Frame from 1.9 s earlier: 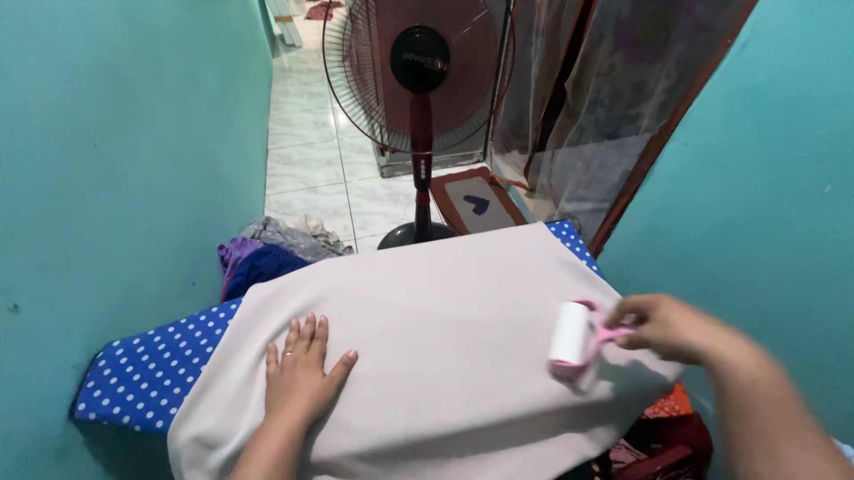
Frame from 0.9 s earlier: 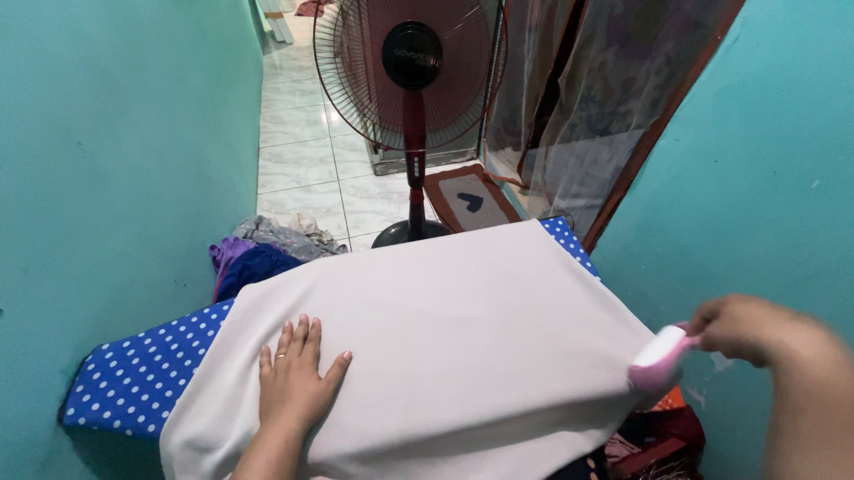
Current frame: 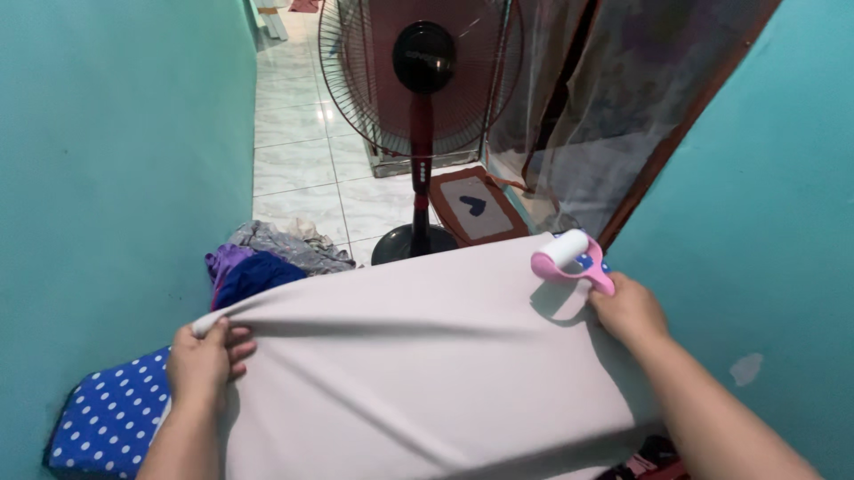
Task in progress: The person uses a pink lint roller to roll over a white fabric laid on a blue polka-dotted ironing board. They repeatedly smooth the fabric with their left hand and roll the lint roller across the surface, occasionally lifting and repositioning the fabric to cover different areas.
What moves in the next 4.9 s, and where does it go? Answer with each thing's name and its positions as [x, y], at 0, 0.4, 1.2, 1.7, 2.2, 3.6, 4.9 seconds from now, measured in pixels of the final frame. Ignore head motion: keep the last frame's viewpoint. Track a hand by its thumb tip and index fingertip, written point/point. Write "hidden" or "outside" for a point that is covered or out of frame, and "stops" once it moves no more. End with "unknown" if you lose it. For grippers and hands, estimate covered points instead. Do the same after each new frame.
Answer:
pink lint roller: [571, 259] [529, 241] [637, 330] [598, 296] [476, 268] [743, 450] [702, 327]
white fabric: [427, 367] [390, 364] [398, 366] [386, 361] [393, 366] stops
left hand: [222, 320]/[225, 323] [209, 322]/[176, 327] outside/[400, 450] [383, 399]/[370, 352] [380, 400]/[361, 349] stops
right hand: [595, 292]/[600, 288] [545, 274]/[552, 268] [665, 363]/[672, 346] [623, 324]/[636, 299] [494, 288]/[498, 270] [790, 440]/[779, 432] [738, 340]/[738, 316]

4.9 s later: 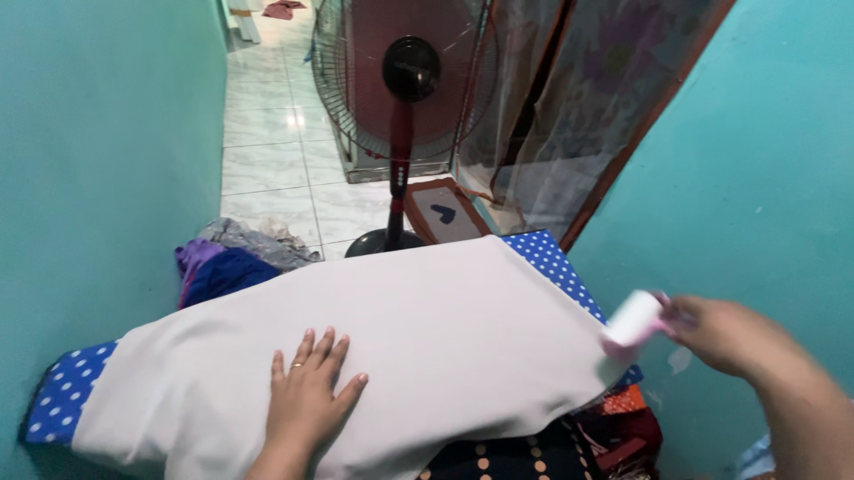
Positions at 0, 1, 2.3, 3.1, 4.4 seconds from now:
pink lint roller: [639, 323] [586, 399] [522, 397] [534, 413] [651, 261]
left hand: [362, 380]/[344, 335] [356, 374]/[343, 334] [359, 375]/[344, 338] [357, 374]/[342, 339] [203, 452]/[212, 449]
right hand: [667, 332]/[668, 314] [624, 422]/[619, 397] [554, 442]/[554, 410] [568, 465]/[568, 429] [641, 294]/[665, 295]

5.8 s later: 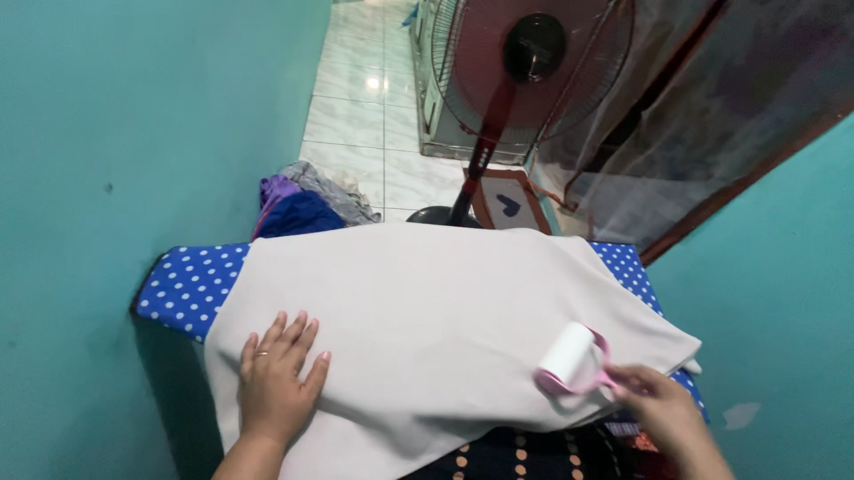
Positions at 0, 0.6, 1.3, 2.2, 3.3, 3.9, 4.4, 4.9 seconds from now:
pink lint roller: [575, 363] [461, 289] [612, 419] [410, 310] [463, 258] [589, 409] [646, 327] [602, 297]
white fabric: [434, 336] [434, 336] [434, 336] [434, 336] [434, 336] [434, 336] [431, 341] [451, 333]
left hand: [326, 356]/[317, 325] [323, 359]/[318, 329] [323, 359]/[319, 329] [322, 357]/[319, 329] [318, 362]/[315, 334] [315, 361]/[312, 332] [247, 368]/[240, 371] [280, 344]/[232, 300]
right hand: [618, 394]/[613, 374] [486, 309]/[483, 287] [650, 443]/[643, 420] [440, 331]/[434, 310] [484, 278]/[486, 259] [621, 446]/[621, 423] [655, 369]/[690, 348] [622, 339]/[633, 318]

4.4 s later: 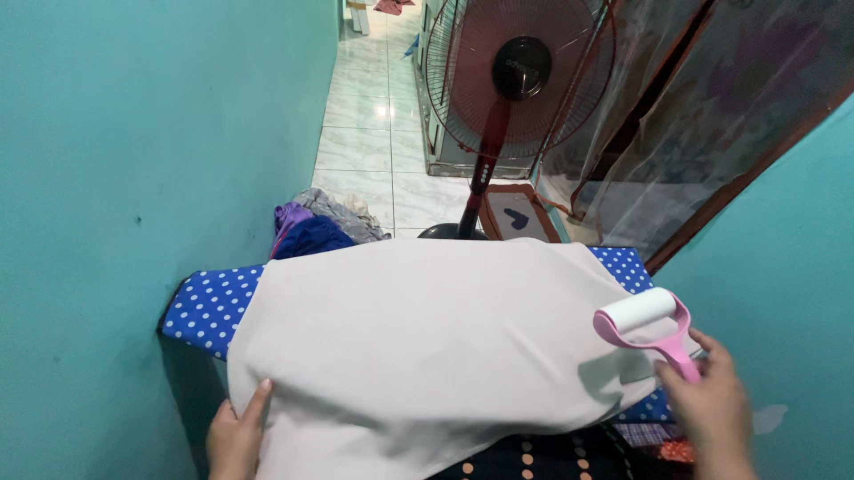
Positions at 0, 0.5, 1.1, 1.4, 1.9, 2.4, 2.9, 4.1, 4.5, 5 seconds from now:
pink lint roller: [646, 324] [603, 298] [710, 308] [654, 260] [526, 290] [539, 288] [486, 291] [535, 297] [357, 293] [507, 313]
white fabric: [434, 347] [452, 338] [513, 333] [486, 329] [495, 328] [479, 324] [458, 326] [451, 329] [456, 320] [451, 329]
left hand: [264, 384]/[258, 388] [294, 357]/[248, 318] [340, 338]/[323, 306] [307, 356]/[289, 322] [388, 281]/[365, 253] [311, 361]/[288, 358] [281, 369]/[271, 363] [262, 367]/[273, 374] stops
right hand: [657, 365]/[691, 343] [624, 338]/[634, 317] [728, 337]/[745, 331] [666, 293]/[694, 287] [545, 308]/[559, 294] [568, 310]/[566, 299] [519, 296]/[517, 282] [567, 302]/[565, 286] [394, 293]/[388, 276] [542, 314]/[541, 301]

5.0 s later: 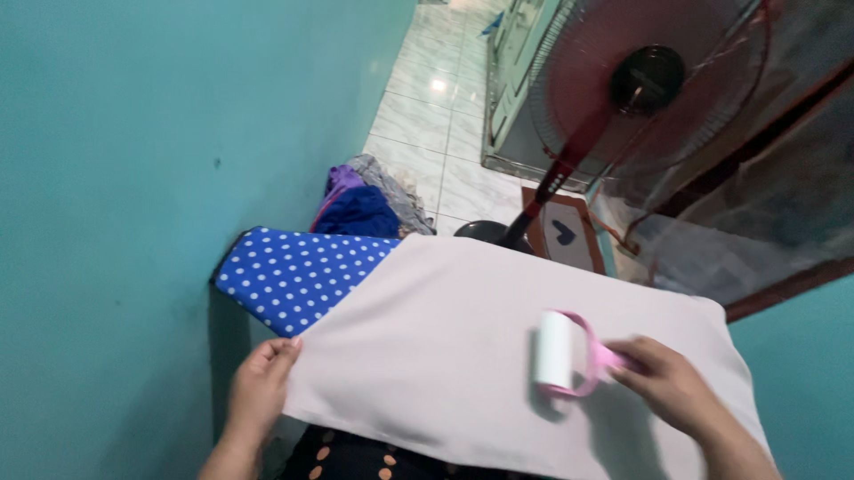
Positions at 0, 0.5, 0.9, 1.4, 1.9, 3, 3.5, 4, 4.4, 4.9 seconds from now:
pink lint roller: [567, 355] [507, 357] [338, 322] [626, 406] [570, 375] [570, 404] [313, 345] [556, 377] [428, 334] [419, 294]
white fabric: [514, 363] [517, 369] [527, 360] [517, 359] [530, 359] [524, 353] [527, 350] stops
left hand: [294, 341]/[302, 349] [290, 340]/[298, 346] [291, 341]/[296, 347] [295, 337]/[297, 347] [436, 315]/[415, 269] [275, 322]/[273, 333] [273, 325]/[269, 337] [272, 325]/[273, 337] [267, 328]/[268, 338] [265, 327]/[268, 335]
right hand: [610, 369]/[609, 353] [545, 369]/[540, 348] [381, 334]/[378, 311] [677, 429]/[681, 413] [612, 403]/[613, 380] [614, 423]/[611, 402] [360, 356]/[347, 323] [593, 396]/[595, 376] [465, 355]/[463, 326] [456, 319]/[460, 296]

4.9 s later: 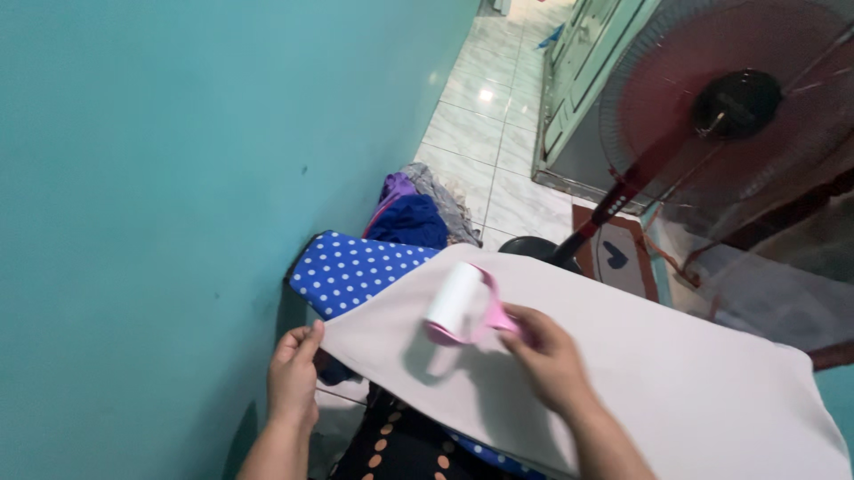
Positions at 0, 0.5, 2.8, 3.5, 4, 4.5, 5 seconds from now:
pink lint roller: [466, 307] [599, 380] [560, 381] outside [581, 457] [446, 409] outside
white fabric: [574, 373] [565, 373] [672, 427] [657, 443] [659, 451] [655, 443] [646, 449]
right hand: [501, 336]/[505, 313] [644, 400]/[645, 383] [551, 447]/[553, 400] outside outside/[588, 467] [465, 462]/[487, 415] outside

